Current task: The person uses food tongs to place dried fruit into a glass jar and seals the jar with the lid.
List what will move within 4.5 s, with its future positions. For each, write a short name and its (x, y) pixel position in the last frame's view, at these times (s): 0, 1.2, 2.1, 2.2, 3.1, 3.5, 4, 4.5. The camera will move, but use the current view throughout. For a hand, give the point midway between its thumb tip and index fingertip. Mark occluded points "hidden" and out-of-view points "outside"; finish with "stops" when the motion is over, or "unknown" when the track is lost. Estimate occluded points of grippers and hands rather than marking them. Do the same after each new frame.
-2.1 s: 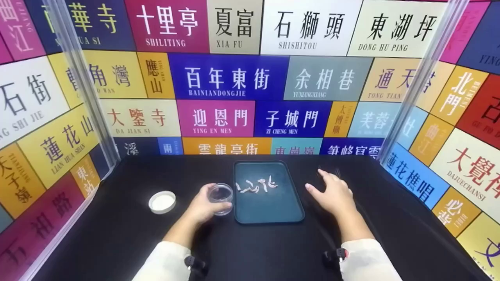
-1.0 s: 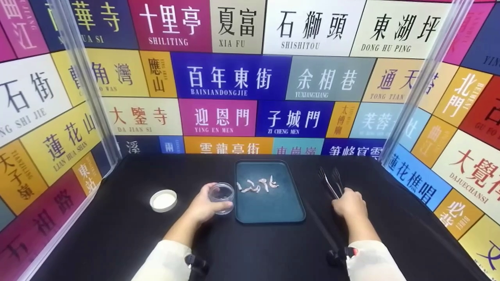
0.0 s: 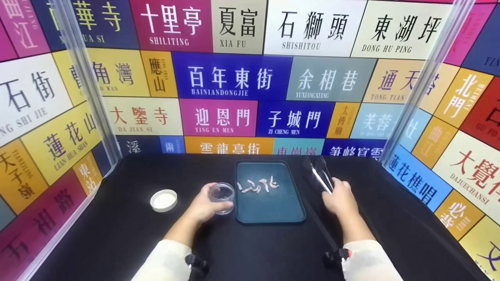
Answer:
metal food tongs with black tips: (322, 176) (287, 185) (286, 187) (287, 187) (286, 183) (283, 179) (269, 177) (252, 184)
pale dried fruit strip: (271, 179) (271, 179) (271, 179) (271, 179) (269, 176) (265, 170) (248, 167) (225, 176)
right hand: (334, 180) (303, 186) (300, 189) (300, 189) (300, 185) (297, 183) (284, 182) (266, 189)

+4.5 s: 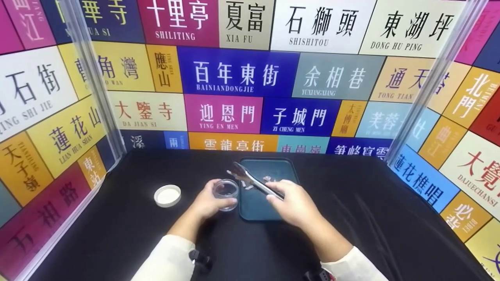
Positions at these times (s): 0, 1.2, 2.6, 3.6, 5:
metal food tongs with black tips: (256, 181) (249, 185) (290, 176) (293, 186) (291, 181)
right hand: (271, 186) (265, 190) (303, 179) (308, 189) (305, 184)

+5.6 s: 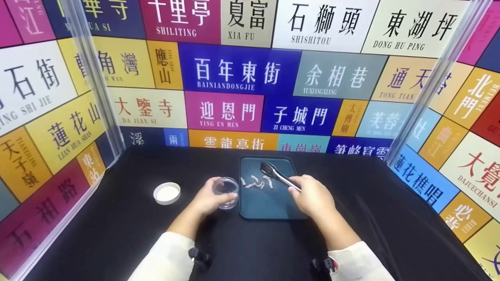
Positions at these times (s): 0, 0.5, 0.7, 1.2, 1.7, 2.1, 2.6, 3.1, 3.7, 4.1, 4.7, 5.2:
metal food tongs with black tips: (280, 176) (271, 177) (268, 177) (260, 180) (252, 183) (248, 187) (249, 186) (254, 180) (277, 175) (284, 182) stops
right hand: (295, 180) (286, 181) (283, 182) (275, 184) (267, 188) (264, 190) (264, 189) (269, 183) (291, 178) (299, 184) (300, 189) (302, 189)

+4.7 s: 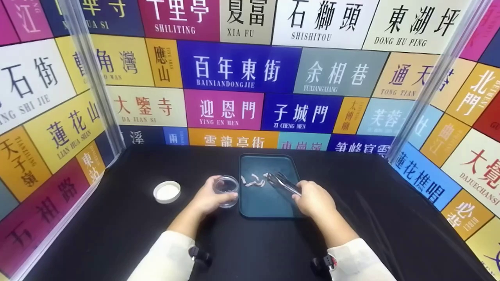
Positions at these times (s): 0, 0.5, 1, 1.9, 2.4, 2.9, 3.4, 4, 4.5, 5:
metal food tongs with black tips: (285, 183) (286, 184) (286, 184) (282, 177) (278, 176) (271, 176) (266, 176) (256, 181) (250, 184) (250, 183)
right hand: (301, 188) (302, 187) (303, 186) (298, 181) (293, 180) (287, 181) (282, 182) (272, 185) (266, 188) (264, 187)

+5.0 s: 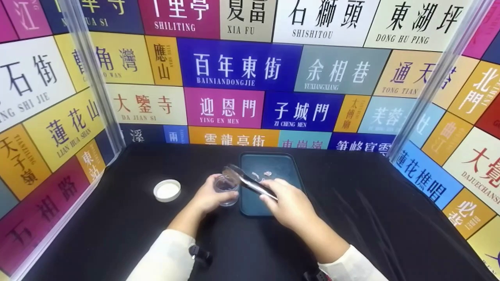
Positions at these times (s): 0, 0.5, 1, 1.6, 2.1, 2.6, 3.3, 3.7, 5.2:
metal food tongs with black tips: (250, 182) (259, 173) (272, 171) (283, 176) (283, 182) (284, 181) (285, 181) (284, 180) (276, 184)
small curled dried fruit piece: (268, 173) hidden hidden hidden hidden (274, 168) stops
right hand: (265, 186) (273, 178) (287, 176) (298, 179) (299, 184) (298, 185) (298, 185) (298, 183) (293, 186)

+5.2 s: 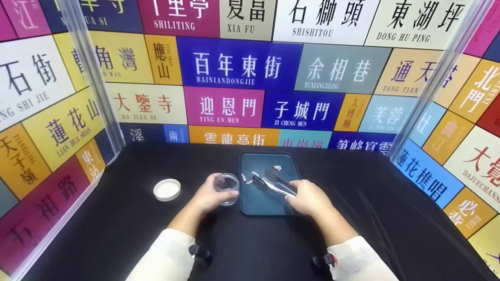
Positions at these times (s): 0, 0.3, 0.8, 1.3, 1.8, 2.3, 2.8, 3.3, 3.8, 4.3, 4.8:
metal food tongs with black tips: (276, 183) (276, 184) (277, 183) (277, 183) (278, 182) (277, 179) (271, 175) (261, 174) (252, 179) (248, 182) (248, 183)
pale dried fruit strip: hidden hidden hidden (257, 178) (258, 175) (255, 171) (248, 164) (237, 163) (224, 167) (220, 169) (219, 169)
right hand: (293, 185) (293, 186) (295, 185) (295, 185) (294, 185) (292, 182) (286, 179) (277, 179) (267, 184) stops

